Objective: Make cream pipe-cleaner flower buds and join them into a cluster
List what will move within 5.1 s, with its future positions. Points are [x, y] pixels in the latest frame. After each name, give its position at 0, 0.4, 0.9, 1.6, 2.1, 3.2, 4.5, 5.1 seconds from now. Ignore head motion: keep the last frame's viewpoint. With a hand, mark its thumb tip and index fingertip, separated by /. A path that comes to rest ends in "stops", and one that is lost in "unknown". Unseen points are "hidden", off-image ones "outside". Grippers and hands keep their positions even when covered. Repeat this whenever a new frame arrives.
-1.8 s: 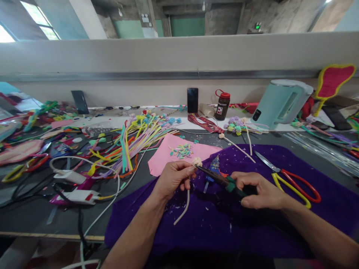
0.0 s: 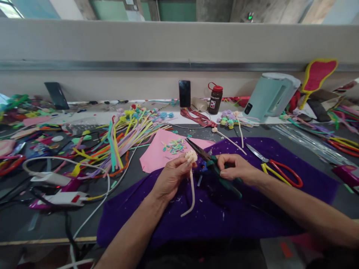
cream pipe-cleaner flower bud with stem: [191, 158] [188, 156] [189, 156] [179, 152] [178, 155] [180, 157] [181, 156] [173, 152]
green-handled long-nose pliers: [212, 162] [195, 166] [197, 165] [227, 159] [219, 172] stops
left hand: [194, 164]/[195, 165] [191, 162]/[194, 162] [192, 163]/[194, 163] [183, 161]/[178, 163] [181, 162]/[177, 163] [180, 163]/[178, 163] [180, 162]/[179, 163] [176, 159]/[172, 162]
right hand: [219, 175]/[223, 172] [204, 185]/[206, 174] [202, 180]/[205, 175] [239, 182]/[233, 175] [234, 194]/[230, 188] [229, 193]/[225, 186] [229, 194]/[226, 189] [233, 194]/[231, 190]

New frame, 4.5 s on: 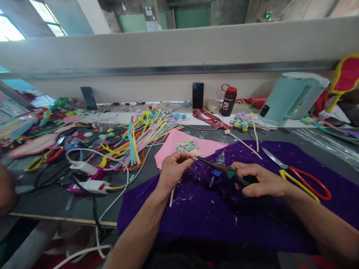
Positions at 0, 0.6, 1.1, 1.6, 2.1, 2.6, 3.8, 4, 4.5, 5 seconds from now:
cream pipe-cleaner flower bud with stem: [195, 155] [187, 150] [192, 155] [193, 156] [194, 155] [194, 155] [194, 157] [194, 157] [190, 155] [193, 157]
right hand: [244, 195]/[241, 191] [249, 196]/[246, 192] [248, 198]/[247, 194] [243, 198]/[243, 193] [242, 196]/[243, 191] [240, 194]/[241, 191] [243, 191]/[238, 192] [242, 191]/[238, 191] [249, 200]/[247, 195] [243, 198]/[246, 194]

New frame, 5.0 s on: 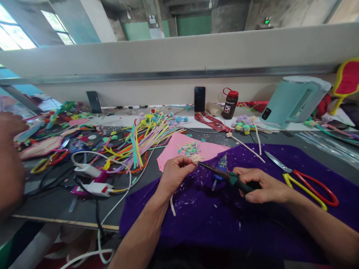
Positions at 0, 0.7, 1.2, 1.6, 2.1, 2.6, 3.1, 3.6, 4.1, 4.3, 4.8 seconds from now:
green-handled long-nose pliers: [233, 179] [232, 179] [231, 178] [232, 179] [233, 178] [237, 177] [238, 182] [235, 182] [236, 179] [241, 175] [243, 170]
left hand: [196, 166]/[194, 167] [198, 165]/[194, 166] [197, 164]/[193, 165] [197, 164]/[193, 165] [196, 164]/[193, 165] [194, 161]/[193, 164] [194, 165]/[190, 166] [196, 167]/[191, 166] [195, 164]/[193, 167] [194, 163]/[195, 166] [204, 165]/[204, 167]
right hand: [247, 202]/[249, 198] [247, 199]/[246, 198] [245, 199]/[246, 198] [246, 198]/[244, 198] [249, 191]/[242, 196] [256, 196]/[249, 197] [259, 202]/[252, 204] [252, 203]/[251, 202] [254, 199]/[250, 199] [260, 196]/[252, 196] [262, 192]/[252, 191]

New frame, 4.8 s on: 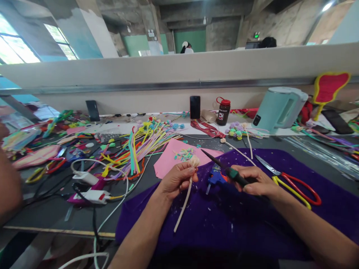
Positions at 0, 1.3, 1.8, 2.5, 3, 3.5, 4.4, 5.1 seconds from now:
cream pipe-cleaner flower bud with stem: [194, 162] [241, 228] [226, 225] [230, 221] [231, 222] [231, 223] [234, 225] [227, 221]
green-handled long-nose pliers: [232, 173] outside outside outside outside outside outside outside
left hand: [197, 170]/[197, 171] [242, 244]/[245, 244] [229, 240]/[232, 240] [232, 232]/[237, 234] [231, 232]/[235, 241] [229, 234]/[233, 244] [231, 235]/[233, 245] [228, 232]/[233, 240]
right hand: [247, 192]/[241, 193] outside outside outside outside outside outside outside

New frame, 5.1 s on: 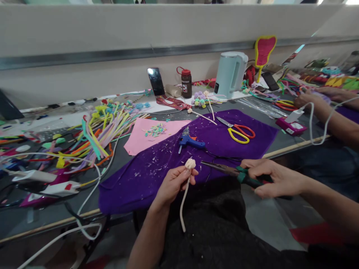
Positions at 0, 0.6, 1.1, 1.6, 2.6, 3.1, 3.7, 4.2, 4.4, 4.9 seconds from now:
cream pipe-cleaner flower bud with stem: [191, 164] [193, 169] [195, 168] [194, 167] [194, 166] [193, 165] [196, 168] stops
green-handled long-nose pliers: [241, 175] [234, 176] [237, 179] [235, 178] [234, 176] [239, 182] stops
left hand: [191, 170]/[197, 174] [194, 174]/[199, 179] [195, 174]/[200, 176] [193, 173]/[195, 181] [194, 173]/[195, 181] [191, 172]/[194, 176] [193, 173]/[197, 173] [194, 173]/[199, 172] stops
right hand: [256, 195]/[269, 188] [250, 195]/[259, 190] [251, 197]/[262, 191] [248, 198]/[260, 191] [247, 186]/[248, 193] [254, 201]/[266, 194] [251, 201]/[263, 194] [250, 200]/[263, 193] [250, 201]/[264, 194] [250, 203]/[263, 196]

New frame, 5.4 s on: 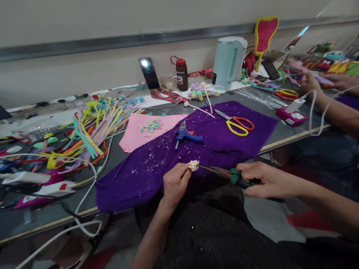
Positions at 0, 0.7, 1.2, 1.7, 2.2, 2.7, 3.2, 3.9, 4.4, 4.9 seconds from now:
cream pipe-cleaner flower bud with stem: [194, 166] [194, 165] [192, 162] [184, 162] [187, 165] [189, 167] [190, 167] [185, 162] [181, 166] [175, 167]
green-handled long-nose pliers: [234, 176] [234, 172] [234, 170] [235, 174] [235, 177] [232, 178] [233, 178] [234, 175] [241, 178] [219, 143]
left hand: [190, 171]/[196, 168] [191, 170]/[195, 169] [190, 168]/[194, 168] [187, 168]/[193, 168] [189, 171]/[195, 172] [191, 173]/[196, 178] [191, 172]/[194, 175] [186, 169]/[191, 168] [185, 172]/[191, 173] [180, 176]/[185, 173]
right hand: [246, 194]/[261, 189] [249, 185]/[249, 188] [247, 183]/[256, 185] unknown

